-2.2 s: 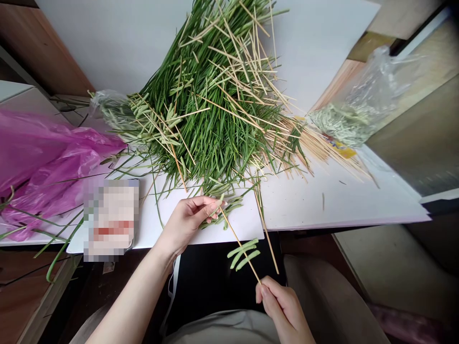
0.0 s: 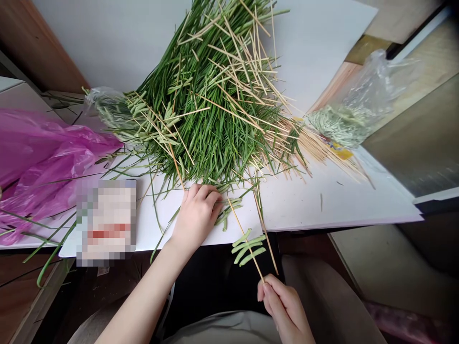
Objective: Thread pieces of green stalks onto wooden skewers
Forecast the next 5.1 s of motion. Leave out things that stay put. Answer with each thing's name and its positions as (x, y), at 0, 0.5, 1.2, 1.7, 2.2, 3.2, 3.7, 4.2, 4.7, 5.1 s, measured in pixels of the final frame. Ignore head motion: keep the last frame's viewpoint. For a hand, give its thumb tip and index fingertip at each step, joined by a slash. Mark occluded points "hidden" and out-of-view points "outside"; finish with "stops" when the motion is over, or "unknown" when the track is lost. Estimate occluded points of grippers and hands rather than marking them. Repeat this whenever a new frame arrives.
wooden skewer with green pieces: (247, 244) (245, 241) (247, 244) (247, 248) (249, 250) (255, 238) (267, 231) (268, 239) (266, 236) (266, 235)
short green stalk piece: (242, 238) (239, 236) (242, 239) (242, 242) (245, 246) (252, 236) (265, 225) (265, 232) stops
short green stalk piece: hidden (222, 193) (222, 200) (227, 202) (232, 206) (251, 229) (263, 218) (264, 224) stops
left hand: (220, 203)/(223, 200) (224, 194)/(227, 195) (228, 197)/(227, 201) (233, 203)/(228, 205) (239, 209)/(232, 213) (253, 218)/(251, 230) (246, 222)/(246, 218) (235, 289)/(234, 284) (229, 297)/(227, 283) (233, 292)/(235, 285)
right hand: (263, 282)/(262, 308) (259, 278)/(260, 303) (263, 282)/(264, 307) (262, 284)/(265, 310) (265, 284)/(265, 310) (267, 275)/(266, 300) (274, 265)/(266, 287) (278, 273)/(269, 296) stops

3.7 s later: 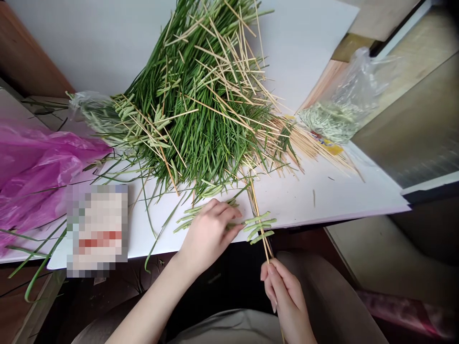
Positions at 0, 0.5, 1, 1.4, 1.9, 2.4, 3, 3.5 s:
wooden skewer with green pieces: (261, 230) (263, 238) (260, 235) (260, 235) (236, 253) stops
short green stalk piece: (259, 225) (260, 231) (258, 230) (258, 231) (235, 252) stops
short green stalk piece: (257, 218) (258, 224) (255, 224) (255, 225) (229, 249) stops
short green stalk piece: hidden hidden hidden (236, 283) (197, 202) (199, 205) (204, 203) (212, 206)
left hand: (239, 223)/(240, 219) (233, 290)/(232, 285) (228, 298)/(226, 284) (231, 293)/(233, 287) (204, 196)/(202, 196) (206, 199)/(203, 203) (210, 202)/(204, 204) (218, 205)/(214, 210)
right hand: (269, 264)/(262, 286) (272, 272)/(265, 295) (271, 269)/(264, 293) (271, 269)/(265, 293) (260, 286)/(262, 313) (255, 285)/(258, 312) stops

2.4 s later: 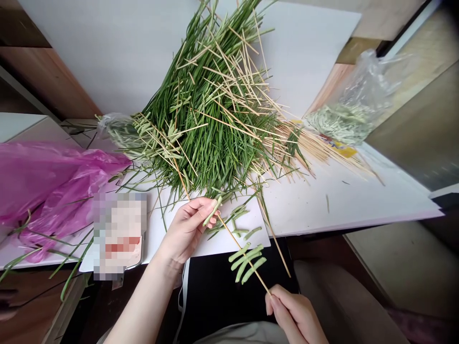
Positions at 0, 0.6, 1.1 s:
short green stalk piece: (212, 211) (217, 210) (224, 212)
left hand: (219, 206)/(216, 209) (223, 209)/(217, 210) (230, 212)/(226, 216)

